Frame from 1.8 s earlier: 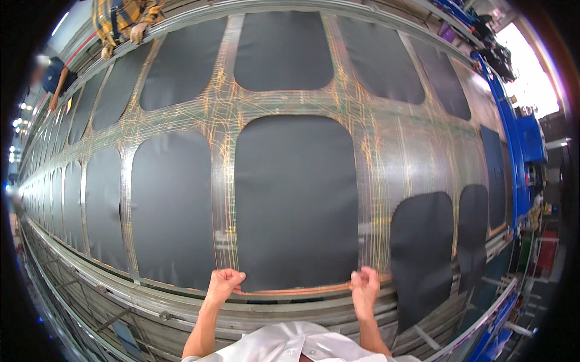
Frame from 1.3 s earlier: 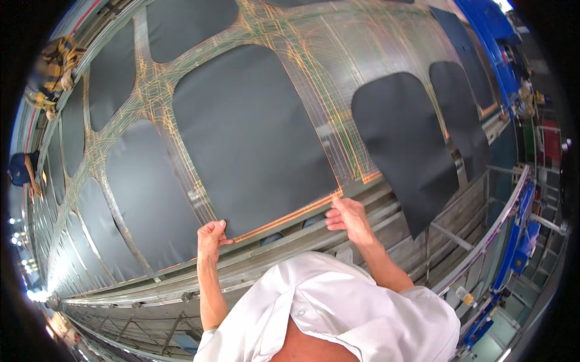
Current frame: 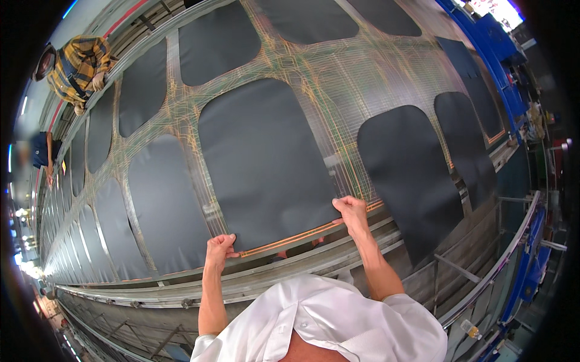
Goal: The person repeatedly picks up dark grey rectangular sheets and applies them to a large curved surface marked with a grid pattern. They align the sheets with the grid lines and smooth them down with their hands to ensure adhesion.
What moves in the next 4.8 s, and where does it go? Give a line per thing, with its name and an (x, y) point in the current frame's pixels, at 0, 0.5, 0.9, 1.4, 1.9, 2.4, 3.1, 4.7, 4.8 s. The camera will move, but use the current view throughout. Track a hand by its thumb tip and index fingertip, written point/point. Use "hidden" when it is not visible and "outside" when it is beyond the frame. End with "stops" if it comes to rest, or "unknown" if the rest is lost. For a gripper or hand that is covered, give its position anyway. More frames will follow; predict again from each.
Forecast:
dark grey sheet with rounded corners: (265, 163) (263, 160) (267, 160) (273, 163) (272, 163) (274, 167) (275, 169) (264, 166) (265, 166)
left hand: (233, 234)/(232, 242) (236, 238)/(235, 246) (241, 240)/(241, 249) (242, 246)/(242, 253) (243, 248)/(241, 255) (245, 251)/(241, 257) (245, 254)/(242, 259) (238, 247)/(239, 253) (238, 247)/(239, 253)
right hand: (334, 200)/(334, 204) (338, 203)/(339, 208) (344, 206)/(346, 210) (349, 215)/(353, 216) (346, 213)/(348, 214) (350, 217)/(355, 219) (352, 219)/(355, 220) (339, 214)/(341, 217) (339, 213)/(341, 217)

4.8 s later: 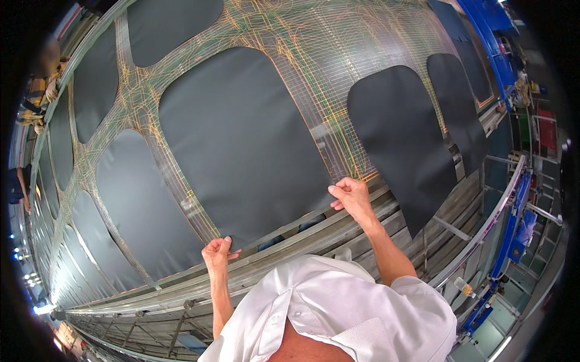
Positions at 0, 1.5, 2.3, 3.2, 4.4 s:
right hand: (331, 187)/(333, 190) (271, 59)/(276, 58) (274, 58)/(278, 59) (211, 105)/(203, 79) (220, 119)/(207, 97)

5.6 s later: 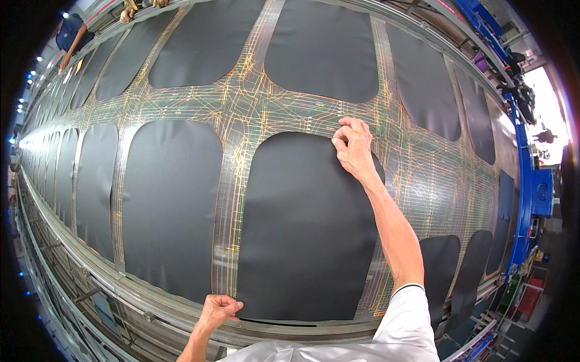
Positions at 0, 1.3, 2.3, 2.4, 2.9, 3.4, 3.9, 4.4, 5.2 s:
dark grey sheet with rounded corners: (308, 228) (306, 232) (309, 227) (309, 227) (309, 227) (305, 230) (309, 239) (308, 234) (322, 240)
left hand: (241, 302)/(238, 307) (242, 301)/(239, 307) (238, 297)/(234, 305) (238, 296)/(234, 304) (239, 297)/(234, 305) (235, 299)/(228, 307) (235, 298)/(228, 306) (232, 291)/(225, 297) (334, 232)/(333, 197)
right hand: (338, 140)/(339, 140) (287, 183)/(290, 153) (221, 270)/(228, 238) (218, 277)/(224, 247) (231, 266)/(243, 236) (309, 315)/(313, 310) (345, 302)/(342, 301) (342, 303)/(338, 306) (344, 315)/(342, 322)

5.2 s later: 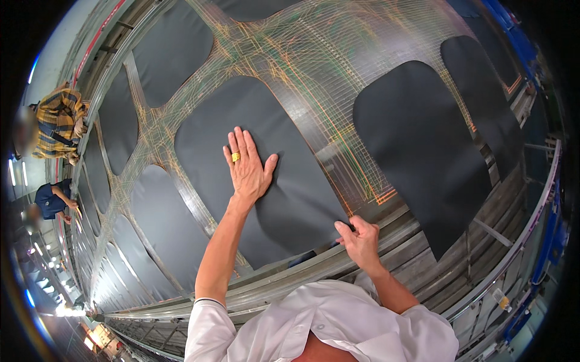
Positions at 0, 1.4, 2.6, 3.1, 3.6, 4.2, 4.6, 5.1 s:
dark grey sheet with rounded corners: (256, 170) (253, 176) (222, 183) (244, 179) (45, 169) (226, 180) (251, 171) (257, 167)
left hand: (274, 155)/(245, 132) (250, 263)/(249, 264) (189, 219)/(195, 222) (228, 245)/(232, 251) unknown
right hand: (338, 223)/(346, 231) (336, 201)/(338, 206) (303, 144)/(312, 154) (334, 201)/(337, 206) unknown

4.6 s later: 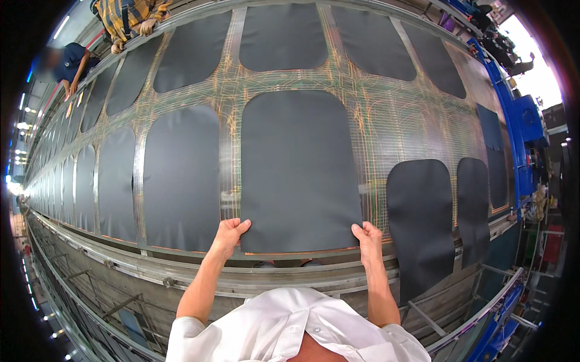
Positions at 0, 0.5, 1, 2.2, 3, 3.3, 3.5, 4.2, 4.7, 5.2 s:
left hand: (249, 220)/(247, 229) (247, 228)/(245, 236) (249, 237)/(248, 244) (248, 240)/(245, 249) (249, 237)/(246, 246) (250, 237)/(247, 246) (249, 238)/(245, 246) (244, 233)/(241, 239) (247, 243)/(247, 247) (247, 242)/(246, 247)
right hand: (354, 225)/(357, 231) (351, 232)/(354, 239) (353, 236)/(356, 243) (354, 244)/(359, 251) (354, 243)/(359, 249) (354, 242)/(357, 248) (354, 244)/(358, 249) (349, 237)/(352, 242) stops

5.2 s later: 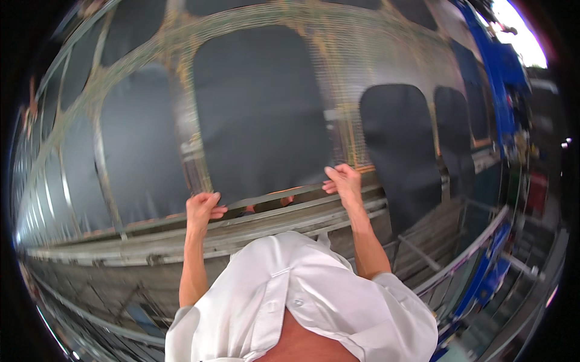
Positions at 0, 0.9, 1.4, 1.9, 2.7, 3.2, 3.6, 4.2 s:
dark grey sheet with rounded corners: (260, 110) (260, 109) (269, 99) (266, 108) stops
left hand: (219, 193)/(219, 198) (214, 194)/(213, 201) (263, 147)/(256, 119) (228, 58)/(214, 43) (252, 216)/(264, 193) (265, 176)/(275, 152) (274, 171)/(281, 142) (274, 198)/(276, 167)
right hand: (328, 169)/(330, 173) (323, 171)/(326, 177) (270, 140)/(267, 116) (268, 53)/(268, 37) (292, 207)/(282, 188) (281, 148)/(276, 127) (289, 174)/(287, 153) (297, 200)/(306, 174)

